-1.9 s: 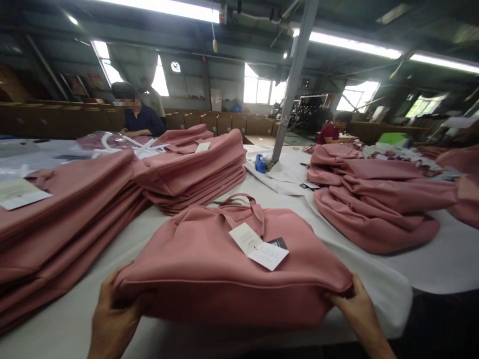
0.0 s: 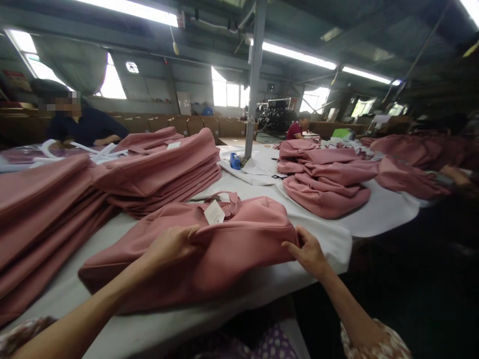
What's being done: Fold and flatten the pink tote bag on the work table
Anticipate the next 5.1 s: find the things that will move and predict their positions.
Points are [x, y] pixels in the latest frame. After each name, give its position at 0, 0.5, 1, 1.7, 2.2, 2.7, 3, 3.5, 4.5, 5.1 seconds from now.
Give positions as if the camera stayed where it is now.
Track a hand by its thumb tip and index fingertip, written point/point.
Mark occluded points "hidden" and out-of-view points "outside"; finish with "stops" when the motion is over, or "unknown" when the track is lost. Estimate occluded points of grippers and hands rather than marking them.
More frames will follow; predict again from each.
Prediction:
pink tote bag with tag: [198, 251] [196, 247] [197, 249] [199, 244] [212, 243] [211, 239] [213, 240] [215, 236] hidden [219, 238]
right hand: [284, 246]/[295, 247] [277, 240]/[273, 226] [277, 242]/[287, 238] [280, 238]/[297, 226] [270, 243]/[262, 232] [281, 234]/[268, 233] [280, 233]/[268, 233] [275, 244]/[264, 238] unknown

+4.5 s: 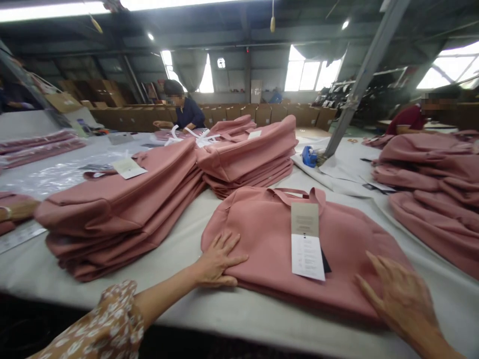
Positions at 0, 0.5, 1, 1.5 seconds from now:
pink tote bag with tag: hidden [298, 248] [296, 247] [288, 278]

